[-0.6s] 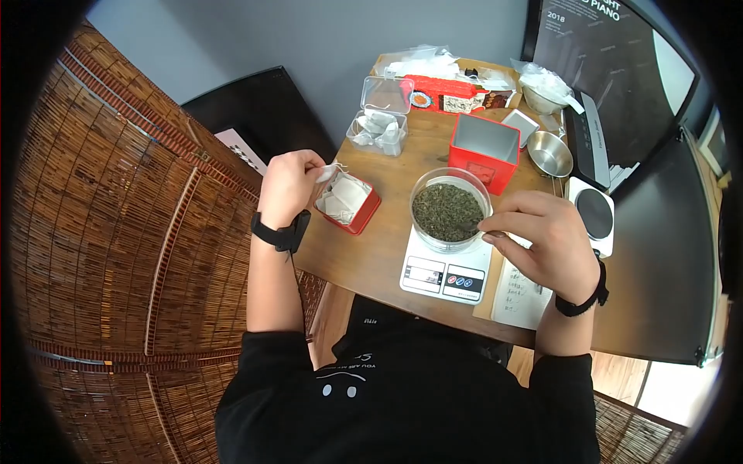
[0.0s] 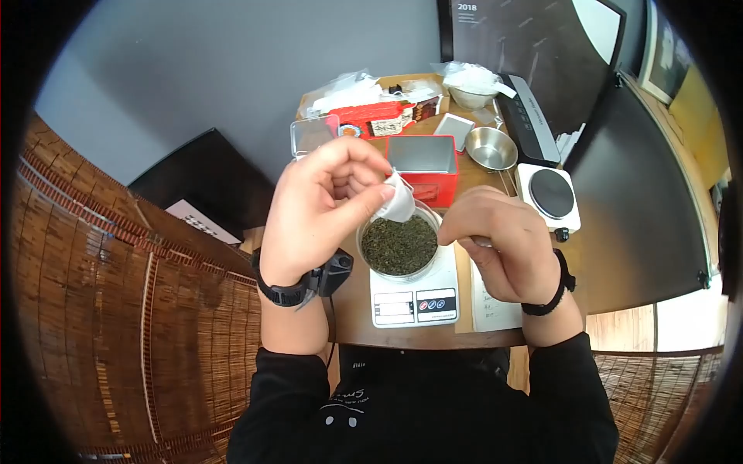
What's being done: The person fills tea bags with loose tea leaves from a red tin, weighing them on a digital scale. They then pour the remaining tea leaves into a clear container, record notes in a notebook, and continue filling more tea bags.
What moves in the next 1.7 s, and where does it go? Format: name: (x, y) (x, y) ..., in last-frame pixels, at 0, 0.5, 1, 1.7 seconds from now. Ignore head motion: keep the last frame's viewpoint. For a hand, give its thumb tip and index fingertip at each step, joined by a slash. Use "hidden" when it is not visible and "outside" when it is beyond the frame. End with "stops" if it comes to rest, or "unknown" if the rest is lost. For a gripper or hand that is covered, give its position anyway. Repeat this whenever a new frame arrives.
white empty tea bag: (397, 198) (415, 205) (397, 219) (351, 228)
small metal spoon: (482, 241) (495, 204) (496, 203) hidden
left hand: (383, 189)/(381, 170) (391, 226)/(404, 195) (382, 218)/(393, 198) (376, 224)/(368, 216)
right hand: (454, 245)/(444, 232) (415, 240)/(402, 211) (415, 242)/(419, 236) (406, 240)/(398, 227)

